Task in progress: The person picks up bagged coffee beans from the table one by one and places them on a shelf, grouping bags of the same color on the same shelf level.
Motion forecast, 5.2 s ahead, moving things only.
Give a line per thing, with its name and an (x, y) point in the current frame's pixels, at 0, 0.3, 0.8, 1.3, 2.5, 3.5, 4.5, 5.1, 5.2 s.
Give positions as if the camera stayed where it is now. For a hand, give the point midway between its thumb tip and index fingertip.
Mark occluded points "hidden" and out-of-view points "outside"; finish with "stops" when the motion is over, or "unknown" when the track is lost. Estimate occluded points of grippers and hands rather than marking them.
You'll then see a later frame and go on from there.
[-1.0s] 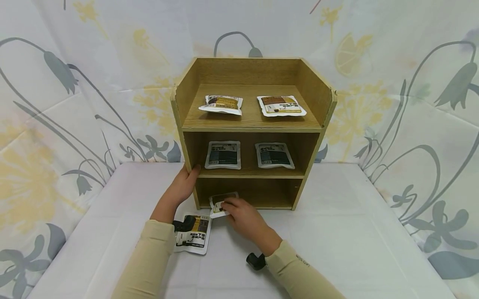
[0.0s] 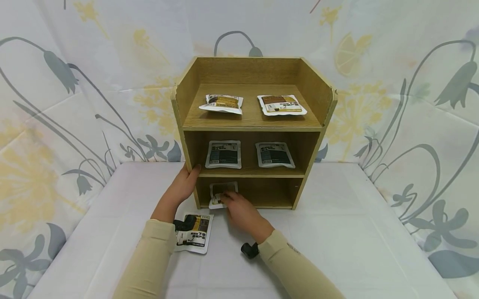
right hand: (226, 201) (226, 199) (225, 197) (225, 196) (218, 205) (205, 219) (194, 235) (193, 241) (193, 241)

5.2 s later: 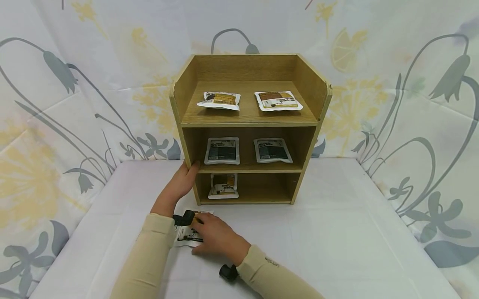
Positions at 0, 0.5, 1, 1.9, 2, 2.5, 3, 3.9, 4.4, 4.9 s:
white and brown coffee bag: (192, 229) (198, 230) (201, 232) (206, 230) (206, 230) (211, 228) (218, 227) (238, 215) (248, 207) (257, 199)
right hand: (194, 237) (200, 232) (206, 230) (213, 228) (214, 226) (220, 222) (226, 220) (246, 209) (257, 201) (267, 195)

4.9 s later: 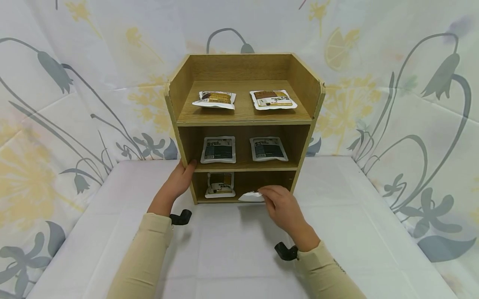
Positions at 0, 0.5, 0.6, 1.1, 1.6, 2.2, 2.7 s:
white and brown coffee bag: (253, 197) (259, 194) (260, 194) (261, 194) (261, 192) (262, 188) (262, 185)

